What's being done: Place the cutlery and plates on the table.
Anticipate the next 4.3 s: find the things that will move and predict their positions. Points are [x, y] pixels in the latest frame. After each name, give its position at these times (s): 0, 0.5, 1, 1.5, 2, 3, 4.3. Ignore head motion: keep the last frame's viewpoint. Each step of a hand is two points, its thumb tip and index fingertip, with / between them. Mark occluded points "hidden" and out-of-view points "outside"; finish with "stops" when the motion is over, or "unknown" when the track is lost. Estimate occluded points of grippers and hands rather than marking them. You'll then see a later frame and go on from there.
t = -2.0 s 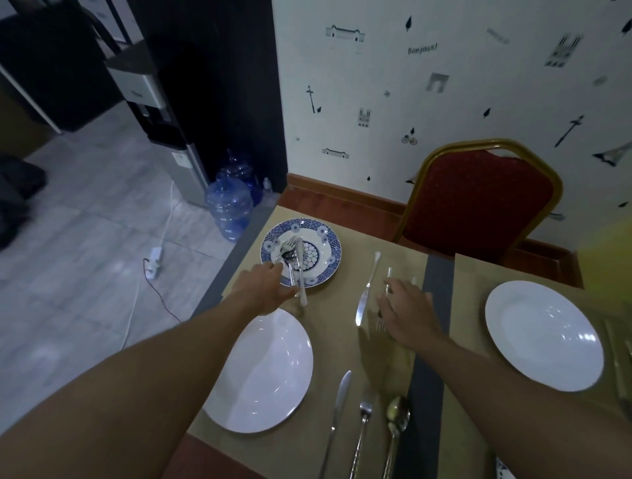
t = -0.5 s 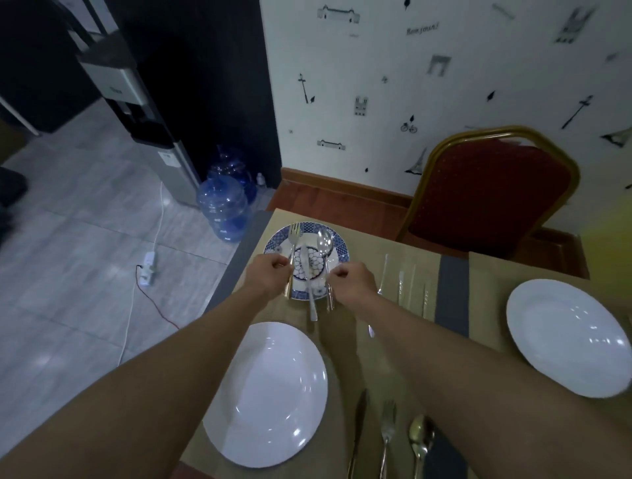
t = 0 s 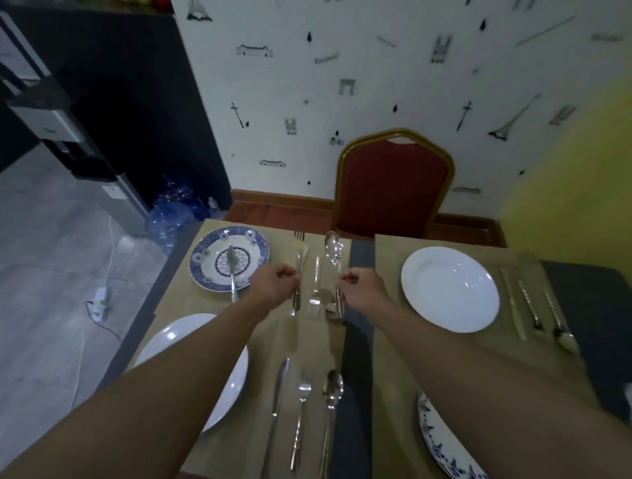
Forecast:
silver fork: [297, 269] [438, 321] [541, 393] [567, 439] [577, 450] [596, 461] [596, 461]
silver spoon: [337, 272] [491, 331] [606, 413] [629, 465] outside outside outside
left hand: [297, 278]/[297, 279] [428, 337]/[427, 340] [531, 401]/[526, 403] [562, 457]/[554, 452] [570, 461]/[553, 394] outside/[570, 407] outside/[570, 406]
right hand: [338, 282]/[335, 281] [476, 340]/[474, 341] [585, 421]/[581, 433] [615, 476]/outside [599, 472]/[586, 406] outside/[599, 421] outside/[600, 422]

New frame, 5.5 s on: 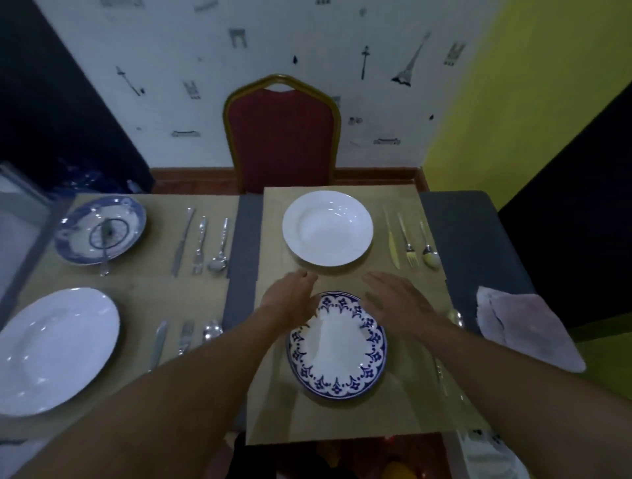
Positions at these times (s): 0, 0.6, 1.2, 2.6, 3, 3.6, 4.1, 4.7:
silver table knife: [105, 247] [105, 247] [101, 241] [289, 245] [385, 285] [396, 338] [401, 348] [413, 368]
left hand: [320, 294]/[315, 274] [157, 262]/[152, 263] [103, 248]/[96, 252] [288, 250]/[288, 255] [385, 291]/[382, 297] [398, 351]/[386, 333] [407, 346]/[402, 287] [419, 365]/[408, 303]
right hand: [362, 296]/[366, 270] [240, 282]/[252, 263] [231, 285]/[255, 268] [373, 286]/[385, 269] [481, 323]/[486, 311] [497, 340]/[505, 321] stops

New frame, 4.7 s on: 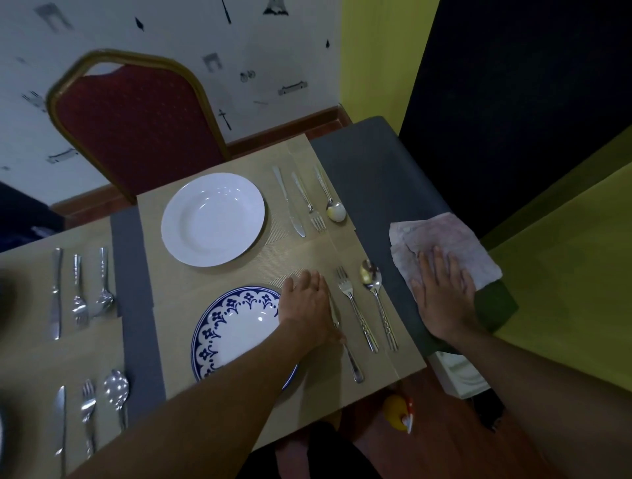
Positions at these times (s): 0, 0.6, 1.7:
left hand: [346, 333]/[323, 271] [344, 332]/[323, 270] [371, 323]/[347, 261]

